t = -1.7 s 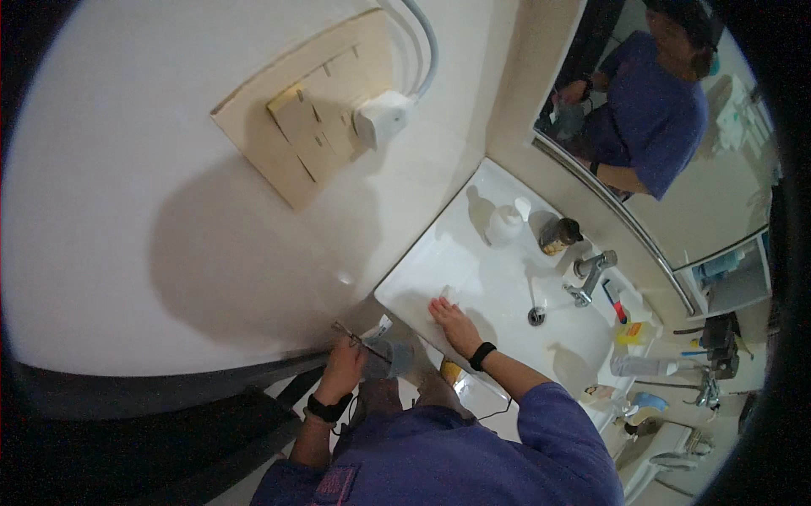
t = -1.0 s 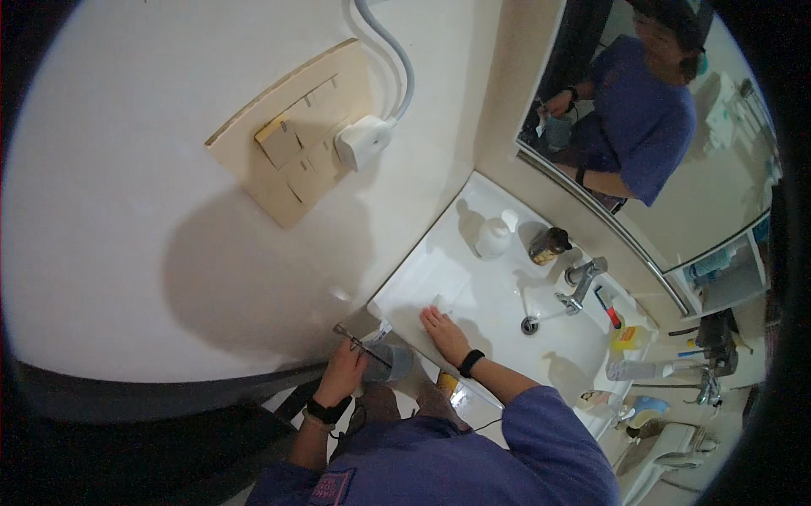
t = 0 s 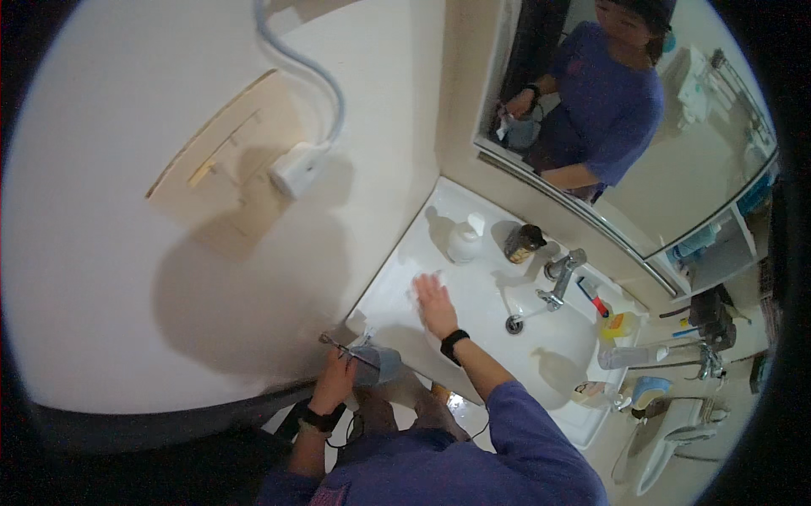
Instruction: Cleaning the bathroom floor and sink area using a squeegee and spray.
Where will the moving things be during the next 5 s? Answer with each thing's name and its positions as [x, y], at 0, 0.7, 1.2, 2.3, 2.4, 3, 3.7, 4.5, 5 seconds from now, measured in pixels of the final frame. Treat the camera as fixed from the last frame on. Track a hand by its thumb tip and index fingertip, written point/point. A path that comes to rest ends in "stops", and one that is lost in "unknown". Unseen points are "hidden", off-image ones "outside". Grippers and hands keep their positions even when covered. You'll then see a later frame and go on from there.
gray-blue cup with toothbrush: [371, 366] [396, 316] [392, 313] hidden hidden [433, 306] stops
white cleaning wipe: [424, 281] [523, 316] [518, 308] [434, 280] [436, 279] [484, 252] [483, 275] [463, 266] [428, 349]
white pump bottle: [465, 240] [465, 240] [465, 240] [465, 234] [463, 233] [445, 242] [421, 286] [416, 312] [420, 315]
left hand: [354, 364]/[352, 357] [376, 313]/[369, 315] [373, 313]/[362, 314] [461, 260]/[443, 221] [465, 256]/[445, 218] [456, 261]/[437, 231] [430, 309]/[404, 268] [420, 334]/[396, 292] [422, 337]/[400, 295]
right hand: [423, 301]/[418, 280] [536, 313]/[527, 304] [525, 300]/[516, 294] [434, 295]/[425, 280] [434, 295]/[426, 280] [477, 270]/[482, 249] [480, 279]/[482, 276] [462, 275]/[466, 271] [431, 361]/[429, 353]

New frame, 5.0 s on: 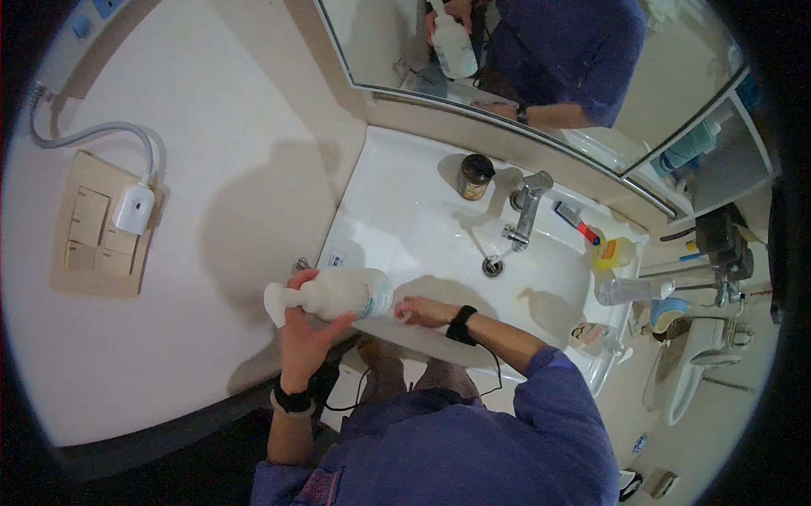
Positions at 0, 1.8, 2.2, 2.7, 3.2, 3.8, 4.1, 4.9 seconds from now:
white cleaning wipe: [400, 311] [471, 287] [430, 268] [483, 259] [494, 240] [498, 212] [463, 209] [388, 203]
white pump bottle: [338, 295] [374, 302] [380, 314] [378, 314] [374, 314] [377, 321] [380, 314] [363, 310]
left hand: [351, 316]/[318, 276] [388, 324]/[360, 284] [397, 337]/[368, 293] [393, 335]/[364, 293] [386, 335]/[358, 293] [383, 347]/[362, 301] [386, 337]/[363, 295] [377, 334]/[352, 289]
right hand: [406, 324]/[402, 316] [465, 298]/[466, 290] [428, 281]/[429, 275] [484, 244]/[486, 244] [501, 237]/[503, 231] [484, 222]/[498, 206] [455, 217]/[457, 204] [389, 215]/[385, 207]

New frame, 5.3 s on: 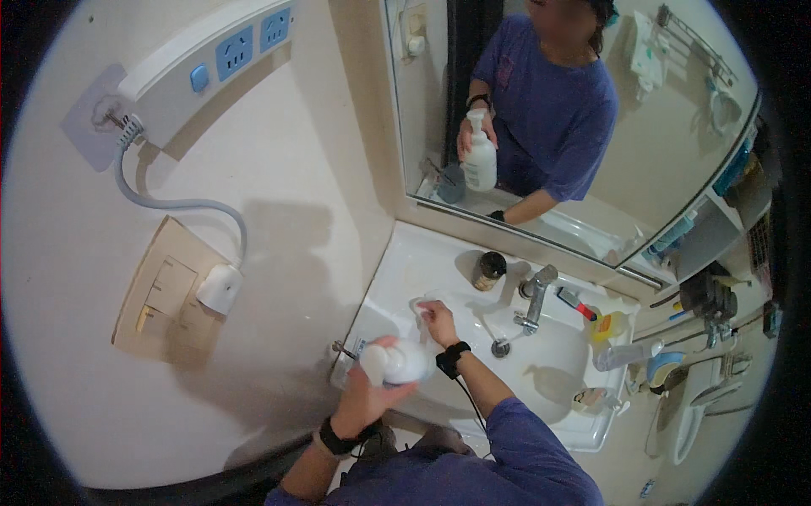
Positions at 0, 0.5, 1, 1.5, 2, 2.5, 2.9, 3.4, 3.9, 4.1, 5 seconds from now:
white cleaning wipe: [419, 307] [463, 345] [487, 374] [503, 396] [589, 424] [553, 412] [538, 416] stops
white pump bottle: [399, 363] [414, 267] [404, 263] stops
black hair clip: hidden hidden hidden [596, 387] [596, 387] [596, 387] [596, 387] [622, 394] hidden hidden hidden
left hand: [418, 385]/[396, 343] [420, 281]/[403, 251] [410, 269]/[388, 247] [377, 295]/[375, 281] [360, 298]/[355, 290] [365, 303]/[364, 297] [451, 346]/[447, 341] [494, 407]/[490, 403] [486, 411]/[480, 406] [473, 410]/[467, 405] [508, 434]/[503, 432]
right hand: [425, 314]/[420, 306] [461, 347]/[457, 339] [484, 367]/[480, 358] [498, 389]/[494, 380] [581, 427]/[587, 419] [538, 420]/[542, 412] [579, 408]/[583, 400] [618, 396]/[619, 391] unknown

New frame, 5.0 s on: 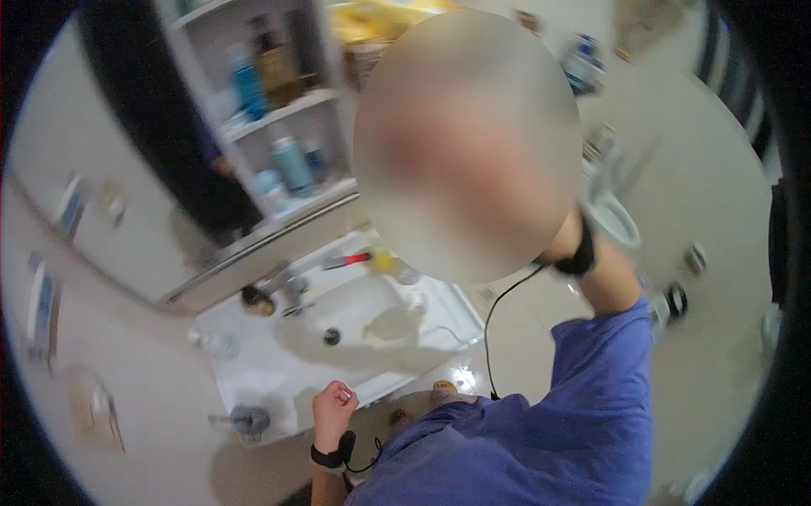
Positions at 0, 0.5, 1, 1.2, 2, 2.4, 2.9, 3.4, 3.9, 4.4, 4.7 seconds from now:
clear pump bottle: [413, 307] [413, 307] [413, 307] [413, 307] [413, 307] [413, 307] [413, 307] [413, 307] [429, 301] [460, 300] [457, 310]
left hand: [354, 395]/[349, 396] [582, 342]/[580, 339] [654, 315]/[652, 312] [667, 301]/[665, 299] [643, 252]/[635, 245] [644, 251]/[637, 243] [591, 348]/[578, 350] [511, 409]/[494, 410] [407, 433]/[393, 425] [373, 404]/[364, 393] [306, 360]/[287, 353]
right hand: [421, 170]/[396, 138] [589, 351]/[592, 342] [655, 318]/[657, 317] [667, 304]/[669, 304] [693, 297]/[695, 297] [660, 278]/[658, 274] [600, 274]/[593, 271] [484, 315]/[468, 303] [431, 315]/[423, 286] [453, 310]/[463, 286] [450, 321]/[462, 297]

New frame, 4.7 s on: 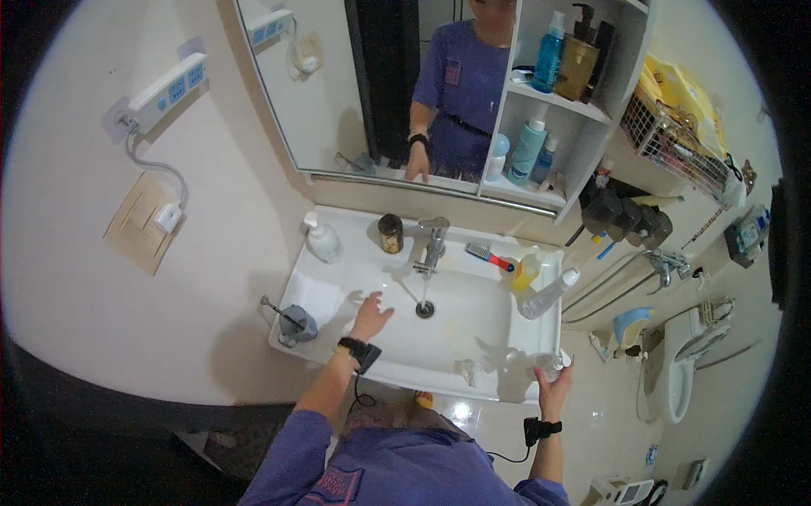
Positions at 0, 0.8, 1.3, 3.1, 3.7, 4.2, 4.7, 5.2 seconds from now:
dark amber bottle: [390, 233] [394, 246] [391, 261] [445, 345] [435, 354] [528, 325] [538, 334] [539, 334]
left hand: [393, 311]/[380, 293] [404, 252]/[390, 248] [393, 255]/[390, 265] [443, 342]/[439, 355] [427, 369]/[430, 355] [523, 346]/[519, 317] [517, 352]/[524, 323] [427, 282]/[426, 269]
right hand: [536, 370]/[559, 356] [529, 381]/[564, 369] [528, 385]/[563, 373] [450, 347]/[430, 359] [452, 387]/[455, 387] [469, 411]/[475, 407] [468, 390]/[474, 377] [469, 377]/[471, 370]

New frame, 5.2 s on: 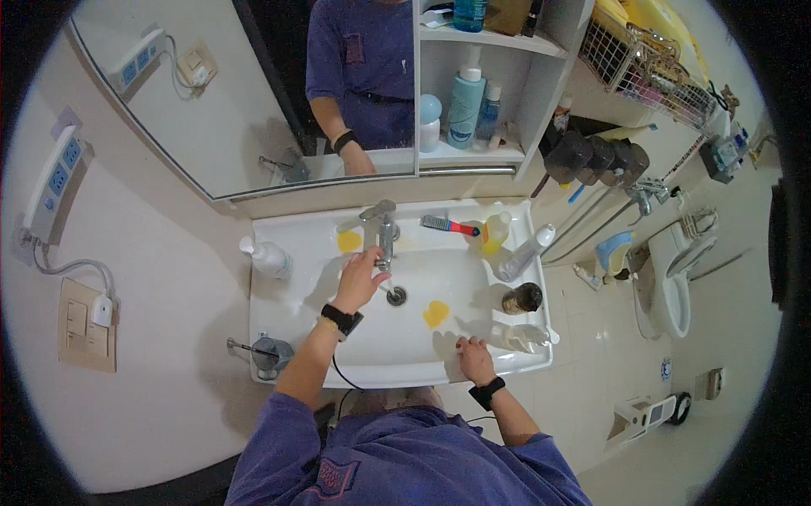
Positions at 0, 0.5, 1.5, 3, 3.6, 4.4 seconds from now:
white cleaning wipe: [464, 344] [460, 353] [462, 352] [453, 329] [455, 329] [394, 368]
left hand: [385, 274]/[381, 260] [406, 269]/[396, 264] [424, 249]/[415, 256] [410, 284]/[404, 284] stops
right hand: [460, 355]/[460, 348] [461, 360]/[460, 350] [460, 359]/[461, 349] [457, 339]/[458, 336] [457, 355]/[460, 348] [411, 377]/[404, 373]

